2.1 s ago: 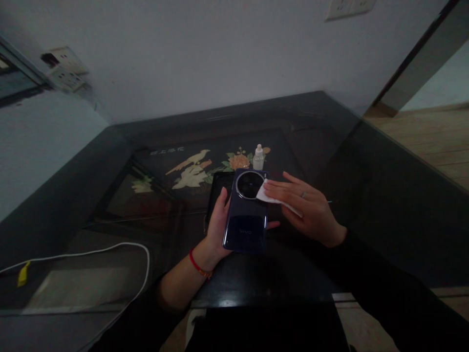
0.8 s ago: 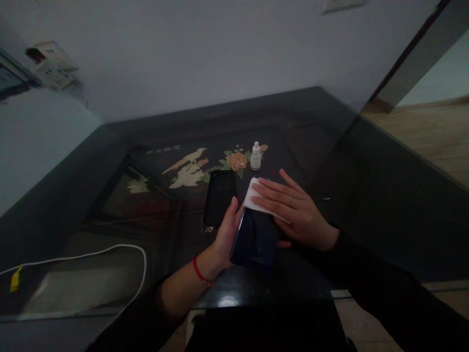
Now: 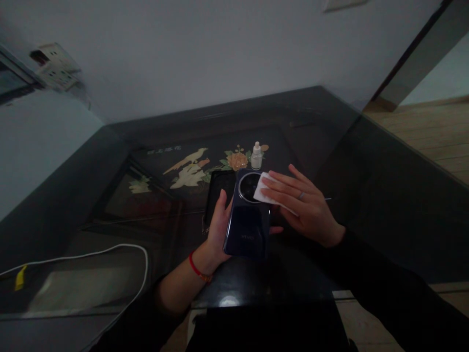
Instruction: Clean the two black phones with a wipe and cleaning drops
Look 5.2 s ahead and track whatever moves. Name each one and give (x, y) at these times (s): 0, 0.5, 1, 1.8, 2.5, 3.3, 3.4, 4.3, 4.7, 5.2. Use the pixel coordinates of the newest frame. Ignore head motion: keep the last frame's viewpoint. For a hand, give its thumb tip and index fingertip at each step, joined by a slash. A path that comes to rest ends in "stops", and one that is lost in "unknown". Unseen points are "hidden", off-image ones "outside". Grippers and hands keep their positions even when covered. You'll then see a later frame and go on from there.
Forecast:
dark blue smartphone: (248, 215) (256, 228) (259, 227) (257, 226) (255, 223) (246, 211) (247, 212) (240, 203) (239, 202) (233, 195)
white wipe: (265, 189) (255, 196) (266, 187) (253, 206) (270, 182) (252, 215) (254, 213) (283, 183) (286, 187) (295, 185)
left hand: (226, 189)/(256, 183) (237, 196)/(263, 192) (242, 197)/(269, 193) (242, 197)/(268, 196) (233, 192)/(266, 188) (226, 189)/(254, 189) (226, 191)/(254, 190) (220, 183)/(247, 177) (220, 182)/(245, 176) (228, 183)/(222, 165)
right hand: (278, 203)/(258, 193) (270, 210)/(251, 201) (281, 198)/(261, 187) (267, 215)/(250, 211) (283, 193)/(265, 181) (269, 225)/(251, 220) (271, 221)/(252, 217) (296, 181)/(281, 179) (305, 189)/(285, 184) (232, 200)/(231, 177)

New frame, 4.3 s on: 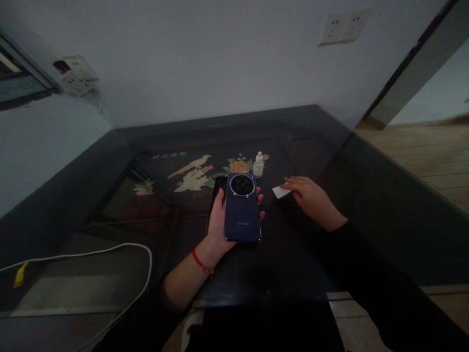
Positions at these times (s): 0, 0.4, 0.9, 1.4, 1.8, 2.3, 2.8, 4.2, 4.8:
dark blue smartphone: (243, 207) (242, 206) (237, 199) (253, 202) (254, 202) (253, 202) (255, 202) (246, 199) (236, 194)
black phone case: (218, 192) (218, 192) (218, 192) (223, 202) (223, 204) (235, 212) (236, 208) hidden hidden
white wipe: (281, 191) (285, 194) (292, 192) stops
left hand: (225, 187)/(249, 183) (225, 187)/(248, 182) (233, 188)/(227, 171) (220, 184)/(220, 173) (218, 195)/(220, 186) (233, 193)/(233, 184) (238, 192)/(236, 180) (253, 202)/(231, 180) (240, 191)/(219, 171)
right hand: (293, 189)/(280, 187) (302, 197)/(283, 192) (237, 203)/(236, 183) (258, 194)/(255, 177) (256, 196)/(256, 179) (257, 198)/(258, 178) (258, 198)/(260, 178) (254, 204)/(259, 179) (254, 215)/(249, 216)

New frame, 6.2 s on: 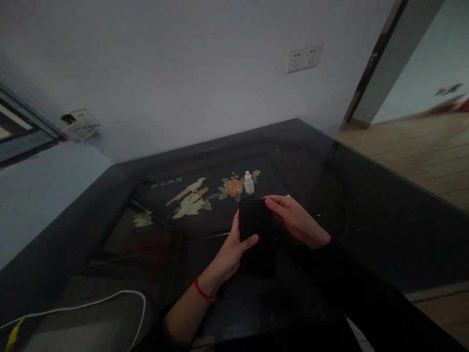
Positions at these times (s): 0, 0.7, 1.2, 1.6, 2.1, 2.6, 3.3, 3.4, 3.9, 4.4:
dark blue smartphone: (256, 236) (244, 224) (250, 221) stops
white wipe: (283, 205) (283, 205) (283, 205) (283, 205) (282, 206) (272, 216) stops
small white dropper bottle: (248, 183) (248, 183) (248, 183) (248, 183) (248, 183) (248, 183) (247, 183) (247, 183) (261, 185) (262, 190)
left hand: (259, 235)/(243, 205) (239, 214)/(227, 203) (246, 218)/(237, 208) (246, 218)/(236, 207) (240, 219)/(237, 204) (242, 222)/(240, 206) (242, 222)/(246, 208) (241, 222)/(245, 208) (264, 247)/(258, 213) (263, 250)/(255, 209)
right hand: (262, 201)/(255, 203) (251, 220)/(249, 210) (257, 217)/(256, 208) (259, 217)/(258, 212) (284, 210)/(277, 198) (269, 208)/(267, 196) (247, 191)/(249, 186) (247, 192)/(250, 187) (259, 191)/(262, 189) (260, 197)/(262, 193)

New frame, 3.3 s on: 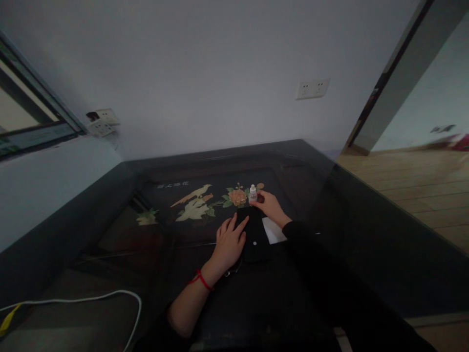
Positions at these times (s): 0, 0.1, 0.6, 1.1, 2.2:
small white dropper bottle: (253, 195) (253, 195) (266, 198) (266, 202) (267, 205)
left hand: (244, 232)/(248, 218) (243, 232)/(248, 218) (264, 259)/(261, 225) (262, 262)/(258, 221) (237, 223)/(240, 216)
right hand: (251, 202)/(253, 198) (251, 203)/(254, 199) (262, 204)/(265, 202) (263, 210)/(265, 206) (287, 215)/(297, 222)

